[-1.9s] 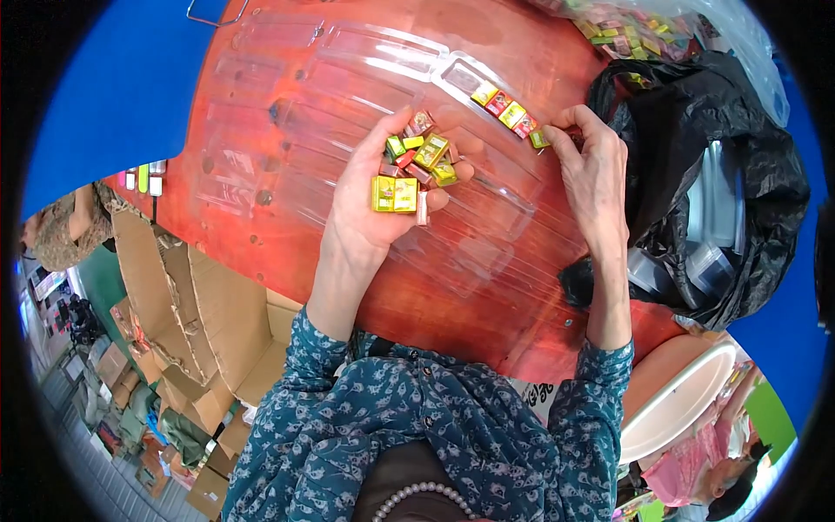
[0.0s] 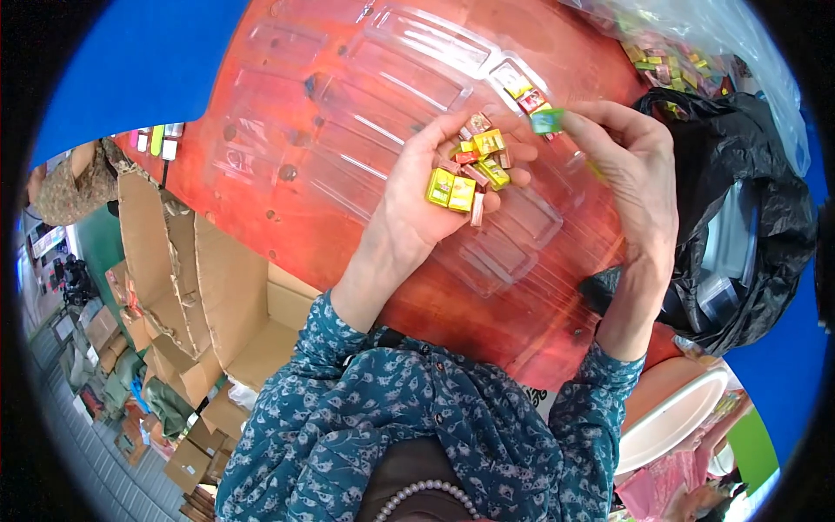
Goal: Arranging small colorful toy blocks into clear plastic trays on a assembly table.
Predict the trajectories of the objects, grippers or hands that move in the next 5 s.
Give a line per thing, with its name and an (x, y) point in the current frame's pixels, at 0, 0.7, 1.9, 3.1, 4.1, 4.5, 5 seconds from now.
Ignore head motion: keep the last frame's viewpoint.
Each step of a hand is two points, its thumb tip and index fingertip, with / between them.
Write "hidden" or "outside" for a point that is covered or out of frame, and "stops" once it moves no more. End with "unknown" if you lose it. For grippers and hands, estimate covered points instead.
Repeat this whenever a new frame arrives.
handful of small colorful blocks: (470, 164) (475, 162) (474, 162) (438, 174) (335, 191) (327, 124) (348, 172)
yellow block: (595, 170) hidden (569, 223) hidden hidden hidden hidden
green block: (545, 121) (563, 141) stops
left hand: (455, 111)/(509, 124) (458, 109)/(510, 119) (461, 117)/(503, 122) (419, 126)/(470, 127) (312, 120)/(371, 102) (312, 74)/(371, 55) (332, 121)/(368, 118)
right hand: (563, 123)/(552, 124) (588, 142)/(595, 145) (559, 193)/(565, 182) (508, 268)/(503, 250) unknown

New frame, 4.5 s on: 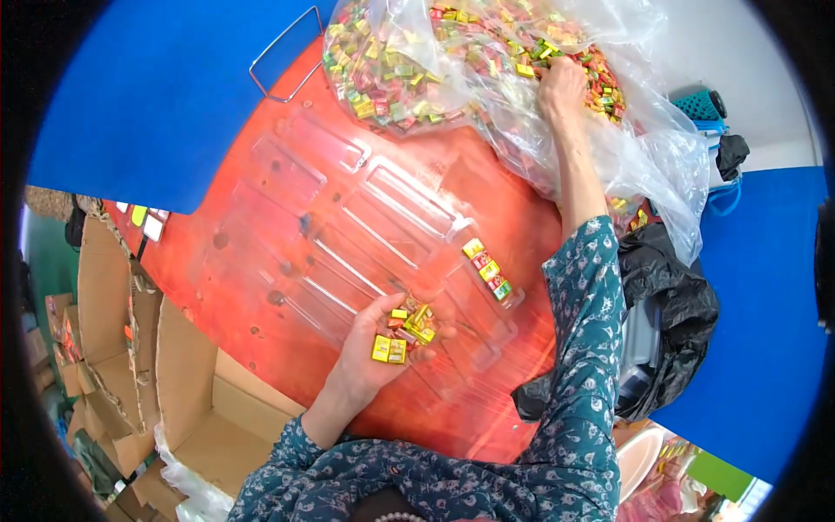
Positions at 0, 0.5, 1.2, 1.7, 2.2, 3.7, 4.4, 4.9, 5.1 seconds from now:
handful of small colorful blocks: (404, 331) (402, 350) (393, 392) (394, 376) (395, 369) (414, 368) (412, 366) (415, 358) (410, 358)
green block: hidden hidden (505, 278) (472, 246) (471, 249) (474, 266) stops
green block: hidden hidden hidden hidden hidden (435, 370) (427, 357) (429, 350) (425, 349)
left hand: (393, 296)/(430, 295) (392, 318)/(415, 320) (384, 364)/(414, 365) (384, 348)/(415, 348) (387, 342)/(417, 342) (404, 340)/(432, 337) (400, 337)/(433, 337) (401, 330)/(432, 326) (396, 330)/(430, 327)
right hand: (545, 68)/(551, 72) (563, 90)/(566, 91) (502, 333)/(505, 321) (480, 286)/(484, 277) (480, 281)/(475, 278) (447, 366)/(445, 352) (516, 333)/(512, 320) (495, 307)/(477, 288) (489, 306)/(472, 289)

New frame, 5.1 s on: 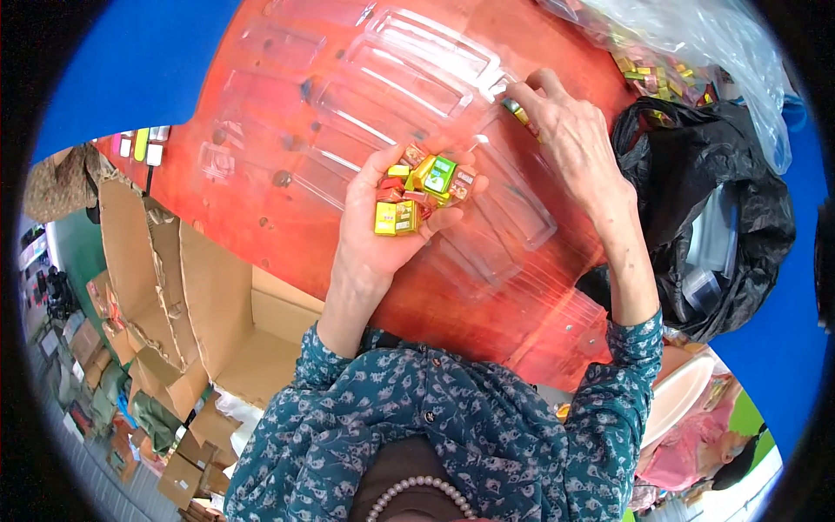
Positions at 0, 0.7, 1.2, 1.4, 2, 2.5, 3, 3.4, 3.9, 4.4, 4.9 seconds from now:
handful of small colorful blocks: (415, 191) (416, 207) (423, 208) (421, 207) (434, 215) (447, 270) (455, 282) (433, 273) (434, 269) (434, 264) (434, 262)
green block: (440, 174) (447, 194) (452, 191) (449, 189) (461, 196) (473, 253) (480, 274) (455, 265) (455, 258) stops
brown block: (414, 155) (467, 116) (503, 93) (498, 94) (509, 100) stops
yellow block: hidden hidden hidden hidden (561, 157) (545, 239) (488, 271) (466, 249) (466, 243) stops
red block: hidden hidden hidden hidden (557, 138) (551, 198) (539, 264) (557, 209) (526, 204) (525, 199) (523, 195)
left hand: (388, 144)/(446, 136) (394, 152)/(436, 144) (400, 152)/(459, 155) (401, 153)/(458, 153) (415, 160)/(477, 163) (426, 219)/(488, 227) (436, 234)/(484, 238) (414, 228)/(463, 228) (413, 225)/(466, 225) (413, 220)/(463, 220) (413, 218)/(463, 218)
right hand: (541, 115)/(512, 90) (427, 161)/(427, 148) (518, 77)/(520, 77) (506, 83)/(509, 81) (580, 102)/(537, 114) (561, 234)/(546, 208) (512, 267)/(505, 257) (558, 222)/(563, 192) (538, 216)/(526, 189) (543, 213)/(533, 192) (525, 213)/(537, 198)

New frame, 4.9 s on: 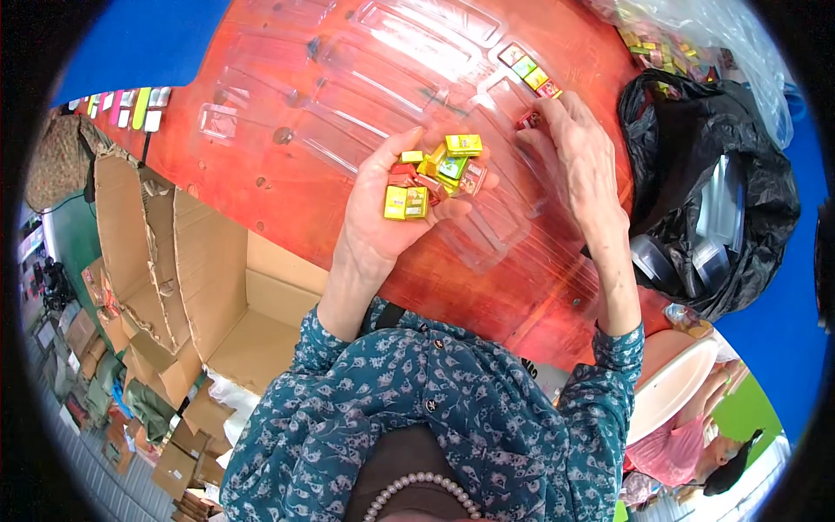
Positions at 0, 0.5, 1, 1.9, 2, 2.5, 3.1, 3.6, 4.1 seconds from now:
handful of small colorful blocks: (428, 176) (432, 181) (438, 178) (434, 186) (437, 191) (447, 182) (438, 167) (436, 163) (426, 166)
green block: (451, 166) (460, 168) (469, 161) hidden hidden hidden (472, 147) (469, 142) (457, 141)
yellow block: (463, 145) (473, 147) (561, 141) hidden hidden hidden (539, 136) stops
yellow block: hidden hidden hidden hidden hidden hidden (605, 108) (521, 99) hidden
left hand: (405, 126)/(460, 126) (412, 130)/(464, 132) (423, 127)/(480, 135) (429, 134)/(471, 136) (429, 137)/(469, 138) (439, 123)/(477, 131) (419, 108)/(486, 114) (415, 106)/(478, 109) (405, 110)/(470, 109)
right hand: (530, 134)/(542, 116) (487, 156)/(485, 131) (576, 154)/(569, 129) (470, 188)/(463, 155) (472, 191)/(469, 164) (485, 182)/(479, 151) (607, 101)/(607, 87) (537, 98)/(536, 93) (515, 114)/(522, 108)

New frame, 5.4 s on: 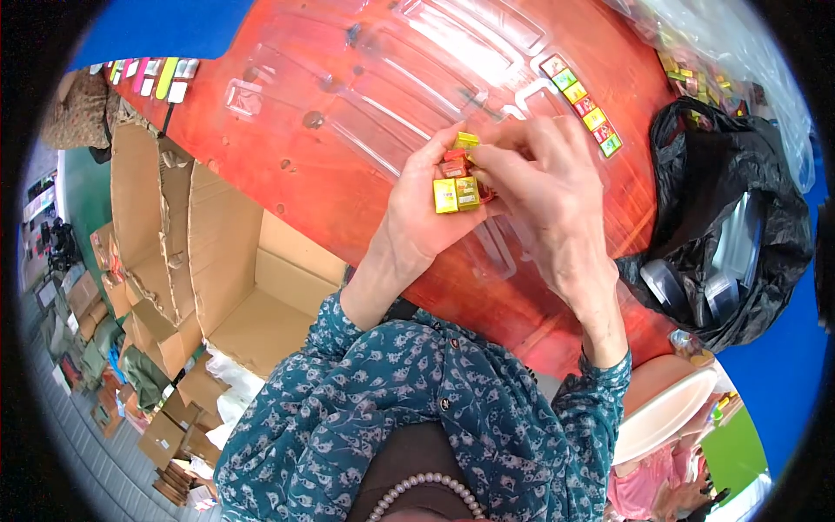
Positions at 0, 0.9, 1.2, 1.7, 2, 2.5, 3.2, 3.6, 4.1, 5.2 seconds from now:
handful of small colorful blocks: (458, 175) (496, 187) (489, 201) (498, 207) (483, 192) (479, 186) (498, 183) (519, 180) (536, 124) (523, 128)
green block: hidden hidden (515, 180) (527, 186) (506, 169) (501, 166) (516, 156) (622, 161) (612, 165) hidden
red block: (454, 155) (497, 162) (517, 162) (551, 146) (572, 108) (556, 113) (565, 111) (565, 111) (565, 111) (562, 104)
left hand: (449, 129)/(499, 125) (483, 128)/(529, 132) (500, 145)/(527, 151) (516, 158)/(531, 162) (492, 142)/(513, 148) (482, 137)/(511, 141) (500, 125)/(546, 132) (528, 126)/(563, 133) (549, 73)/(574, 86) (524, 79)/(561, 90)
right hand: (501, 185)/(493, 157) (531, 152)/(533, 151) (550, 141)/(549, 143) (568, 158)/(568, 135) (587, 114)/(589, 105) (565, 132)/(572, 121) (543, 169)/(542, 155) (642, 172)/(637, 160) (636, 163)/(631, 143) (591, 115)/(603, 116)

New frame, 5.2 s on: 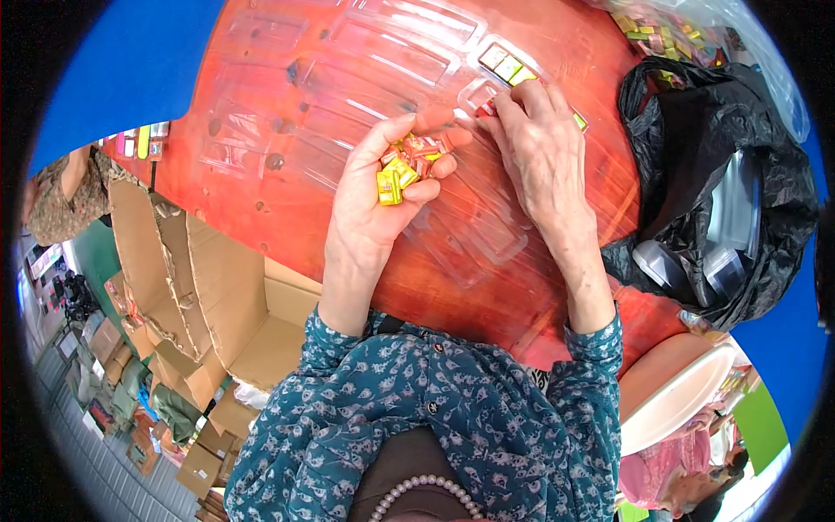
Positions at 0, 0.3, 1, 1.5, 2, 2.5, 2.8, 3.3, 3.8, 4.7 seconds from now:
handful of small colorful blocks: (408, 166) (405, 164) (402, 177) (406, 204) (410, 205) (396, 202) (404, 190) (419, 183) (424, 179) (424, 163)
brown block: hidden hidden hidden hidden (468, 140) (486, 91) (477, 105) (488, 109) (499, 110) (499, 110)
left hand: (398, 115)/(446, 111) (395, 113)/(443, 109) (385, 119)/(444, 119) (388, 147)/(423, 156) (394, 157)/(443, 153) (384, 156)/(433, 143) (395, 140)/(445, 136) (407, 137)/(458, 133) (402, 128)/(464, 126) (400, 115)/(471, 106)
right hand: (495, 123)/(510, 121) (495, 112)/(507, 114) (488, 124)/(483, 111) (431, 208)/(435, 192) (485, 136)/(481, 122) (492, 83)/(492, 75) (489, 99)/(494, 90) (497, 109)/(507, 103) (624, 168)/(630, 160) (572, 185)/(580, 173)

